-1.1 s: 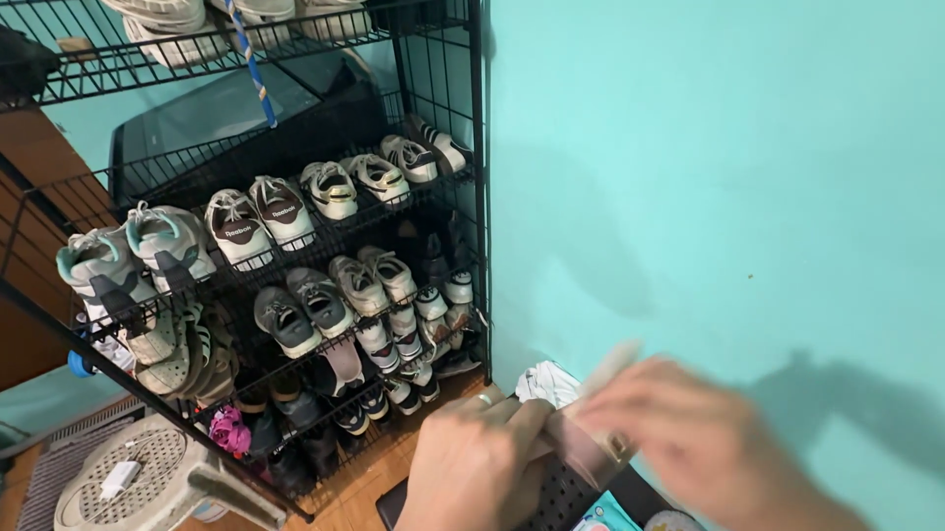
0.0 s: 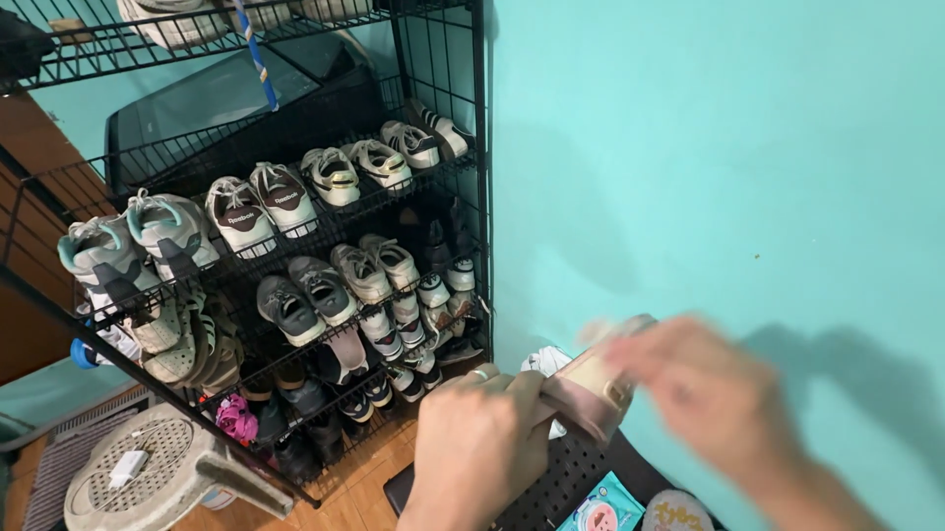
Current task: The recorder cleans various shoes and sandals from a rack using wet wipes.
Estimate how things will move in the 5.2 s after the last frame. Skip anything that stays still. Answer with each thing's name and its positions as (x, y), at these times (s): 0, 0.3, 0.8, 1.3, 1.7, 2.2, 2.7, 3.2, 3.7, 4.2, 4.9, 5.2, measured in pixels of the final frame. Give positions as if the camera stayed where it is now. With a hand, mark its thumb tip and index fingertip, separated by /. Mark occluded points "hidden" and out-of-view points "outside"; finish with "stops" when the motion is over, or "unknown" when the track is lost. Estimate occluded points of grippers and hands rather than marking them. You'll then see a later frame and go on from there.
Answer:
pink slide sandal: (588, 395) (578, 397) (568, 403) (573, 421) (570, 438) (578, 426) (575, 408) (567, 412) (559, 408) (550, 430) (536, 407) (524, 409)
crumpled wet wipe: (602, 336) (602, 332) (587, 338) (653, 363) (561, 415) (613, 370) (567, 396) (577, 400) (587, 400) (595, 400) (549, 430) (529, 401)
left hand: (537, 415)/(528, 398) (533, 414)/(521, 399) (530, 422)/(510, 412) (539, 443)/(512, 436) (550, 434)/(519, 433) (537, 443)/(521, 433) (556, 429)/(536, 424) (553, 418)/(532, 408) (544, 410)/(524, 401) (525, 426)/(520, 409) (427, 373)/(537, 350) (425, 378)/(547, 365)
right hand: (615, 387)/(604, 384) (603, 385)/(591, 387) (601, 384)/(587, 375) (656, 340)/(640, 340) (579, 414)/(559, 396) (602, 394)/(583, 378) (610, 408)/(582, 392) (608, 406)/(583, 385) (592, 410)/(578, 391) (615, 401)/(604, 389) (575, 442)/(568, 424) (559, 410)/(548, 397)

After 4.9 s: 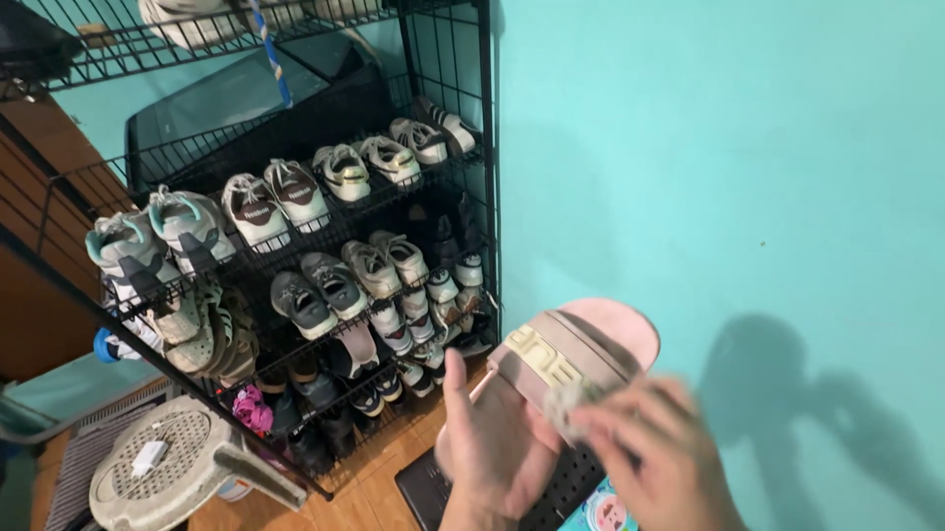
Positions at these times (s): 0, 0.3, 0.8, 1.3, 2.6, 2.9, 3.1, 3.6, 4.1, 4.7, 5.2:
pink slide sandal: (552, 383) (540, 386) (536, 398) (541, 400) (526, 388) (453, 376) (404, 369) (387, 373) (419, 349) (403, 355) (406, 344)
crumpled wet wipe: (565, 406) (546, 377) (554, 435) (559, 380) (674, 379) (592, 383) (546, 385) (485, 388) (450, 390) (419, 372) (493, 404)
left hand: (448, 351)/(552, 330) (446, 356)/(562, 346) (434, 362)/(547, 350) (460, 368)/(581, 355) (451, 375)/(529, 353) (440, 366)/(447, 348) (396, 376)/(401, 362) (387, 381)/(394, 379) (407, 344)/(414, 335) (394, 375)/(392, 372) (489, 405)/(487, 395)
right hand: (591, 417)/(584, 399) (575, 385)/(565, 373) (579, 433)/(566, 422) (589, 376)/(575, 366) (670, 351)/(658, 345) (544, 457)/(537, 443) (429, 442)/(425, 441) unknown

